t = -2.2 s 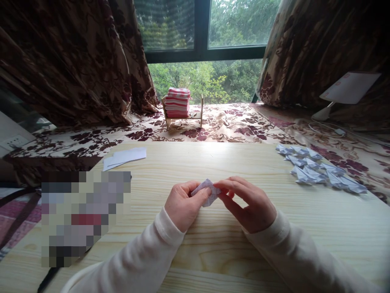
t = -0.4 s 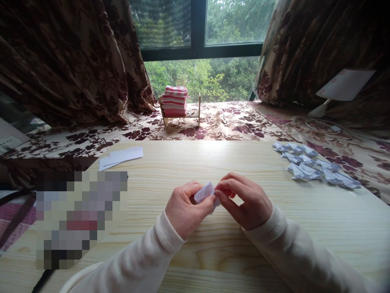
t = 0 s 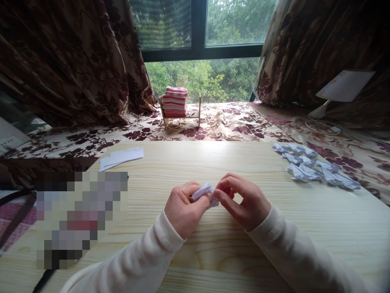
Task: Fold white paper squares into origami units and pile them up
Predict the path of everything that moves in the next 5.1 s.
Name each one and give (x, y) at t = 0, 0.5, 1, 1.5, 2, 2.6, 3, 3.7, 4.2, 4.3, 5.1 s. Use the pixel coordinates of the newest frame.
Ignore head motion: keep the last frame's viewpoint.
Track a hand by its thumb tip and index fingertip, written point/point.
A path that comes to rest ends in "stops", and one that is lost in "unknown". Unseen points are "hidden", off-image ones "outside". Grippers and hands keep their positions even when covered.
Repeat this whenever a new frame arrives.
left hand: (213, 195)/(216, 205) (214, 195)/(217, 206) (218, 200)/(217, 209) (213, 189)/(213, 192) (212, 196)/(216, 202) (209, 196)/(208, 205) (210, 195)/(212, 203) (210, 198)/(212, 203) (213, 190)/(211, 201) (215, 191)/(212, 200) (211, 191)/(208, 203)
right hand: (218, 191)/(218, 196) (217, 195)/(220, 202) (219, 191)/(219, 201) (217, 195)/(216, 195) (219, 195)/(218, 199) (218, 197)/(213, 201) (219, 197)/(214, 203) (219, 197)/(212, 199) (219, 199)/(212, 199) (220, 199)/(211, 199) (222, 184)/(219, 190)

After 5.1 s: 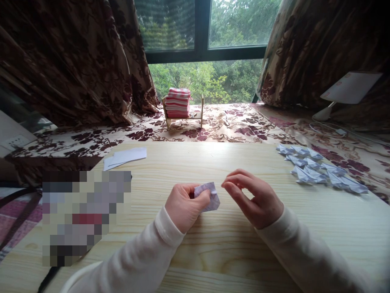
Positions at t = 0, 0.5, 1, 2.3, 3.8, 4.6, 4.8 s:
folded white origami paper: (207, 196) (209, 195) (210, 195) (213, 194) (213, 194) (213, 187) (211, 188)
left hand: (215, 192)/(211, 204) (213, 193)/(215, 204) (214, 195)/(213, 206) (219, 192)/(224, 197) (218, 191)/(221, 198) (215, 189)/(212, 196) (216, 188)/(215, 192)
right hand: (226, 185)/(222, 191) (218, 192)/(218, 198) (217, 194)/(217, 199) (219, 189)/(218, 194) (215, 188)/(226, 199) (224, 178)/(223, 191) (219, 188)/(222, 198)

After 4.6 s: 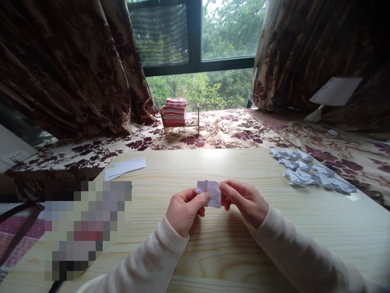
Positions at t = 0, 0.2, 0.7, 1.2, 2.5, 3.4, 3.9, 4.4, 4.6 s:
folded white origami paper: (209, 194) (207, 195) (203, 194) (205, 197) (205, 198) (204, 200) (204, 200) (204, 196) (205, 197)
left hand: (211, 195)/(208, 202) (212, 195)/(211, 199) (209, 191)/(208, 204) (212, 203)/(211, 208) (212, 204)/(210, 210) (210, 204)/(210, 209) (212, 200)/(209, 213) stops
right hand: (219, 185)/(218, 198) (214, 195)/(218, 204) (215, 200)/(212, 188) (216, 199)/(213, 195) (220, 202)/(211, 203) (222, 202)/(211, 206) (221, 200)/(214, 201) (218, 201)/(216, 198) (216, 200)/(216, 202)

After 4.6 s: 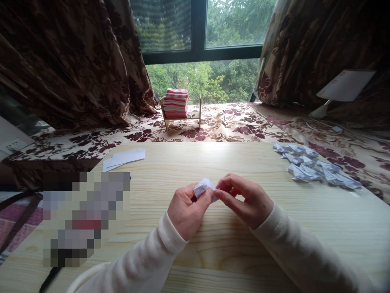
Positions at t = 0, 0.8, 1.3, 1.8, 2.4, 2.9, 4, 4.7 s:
folded white origami paper: (206, 190) (209, 196) (208, 198) (204, 193) (205, 194) (207, 196) (208, 198) (214, 197)
left hand: (215, 191)/(212, 204) (217, 195)/(216, 202) (214, 192)/(216, 202) (212, 184)/(212, 191) (212, 184)/(212, 189) (216, 186)/(217, 190) (219, 192)/(219, 192) (223, 195)/(224, 197)
right hand: (217, 192)/(217, 195) (219, 191)/(222, 200) (219, 189)/(216, 190) (214, 198)/(211, 186) (219, 193)/(212, 192) (219, 190)/(217, 191) (219, 189)/(218, 187) (221, 183)/(223, 191)

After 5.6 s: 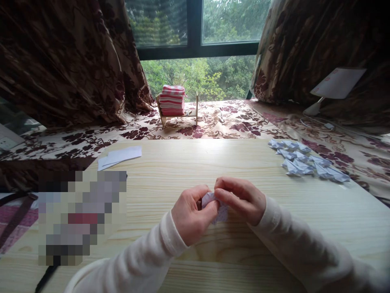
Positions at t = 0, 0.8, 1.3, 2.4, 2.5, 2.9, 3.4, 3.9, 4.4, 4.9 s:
folded white origami paper: (214, 206) (211, 198) (203, 191) (205, 192) (205, 192) (205, 192) (205, 194) (205, 192) stops
left hand: (222, 201)/(216, 212) (215, 194)/(213, 205) (211, 185)/(212, 187) (212, 191)/(210, 198) (212, 191)/(210, 199) (211, 191)/(213, 196) (212, 194)/(213, 199) (214, 194)/(213, 199) (212, 195)/(213, 200) (211, 193)/(213, 197)
right hand: (214, 192)/(220, 203) (215, 181)/(226, 200) (218, 186)/(214, 176) (215, 193)/(218, 195) (216, 192)/(219, 196) (217, 194)/(220, 197) (219, 192)/(216, 195) (219, 193)/(215, 194) (218, 192)/(212, 196) (220, 193)/(209, 196)

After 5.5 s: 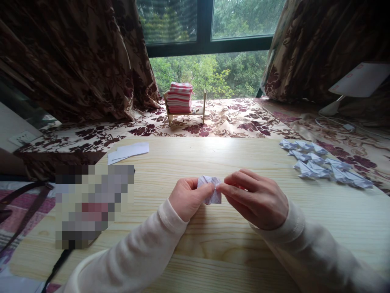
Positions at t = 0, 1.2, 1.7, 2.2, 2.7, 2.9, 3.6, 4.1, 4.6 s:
folded white origami paper: (210, 190) (210, 185) (208, 179) (207, 182) (207, 183) (207, 183) (210, 186) stops
left hand: (220, 188)/(218, 193) (217, 182)/(218, 185) (214, 183)/(213, 187) (216, 182)/(214, 190) (216, 182)/(214, 190) (215, 182)/(213, 191) (218, 186)/(216, 196) (219, 187)/(217, 200) (222, 190)/(222, 195)
right hand: (228, 190)/(219, 195) (216, 182)/(222, 193) (229, 181)/(222, 176) (223, 188)/(214, 182) (224, 189)/(215, 184) (227, 188)/(214, 185) (225, 188)/(218, 188) (224, 188)/(221, 190) (224, 187)/(222, 190)

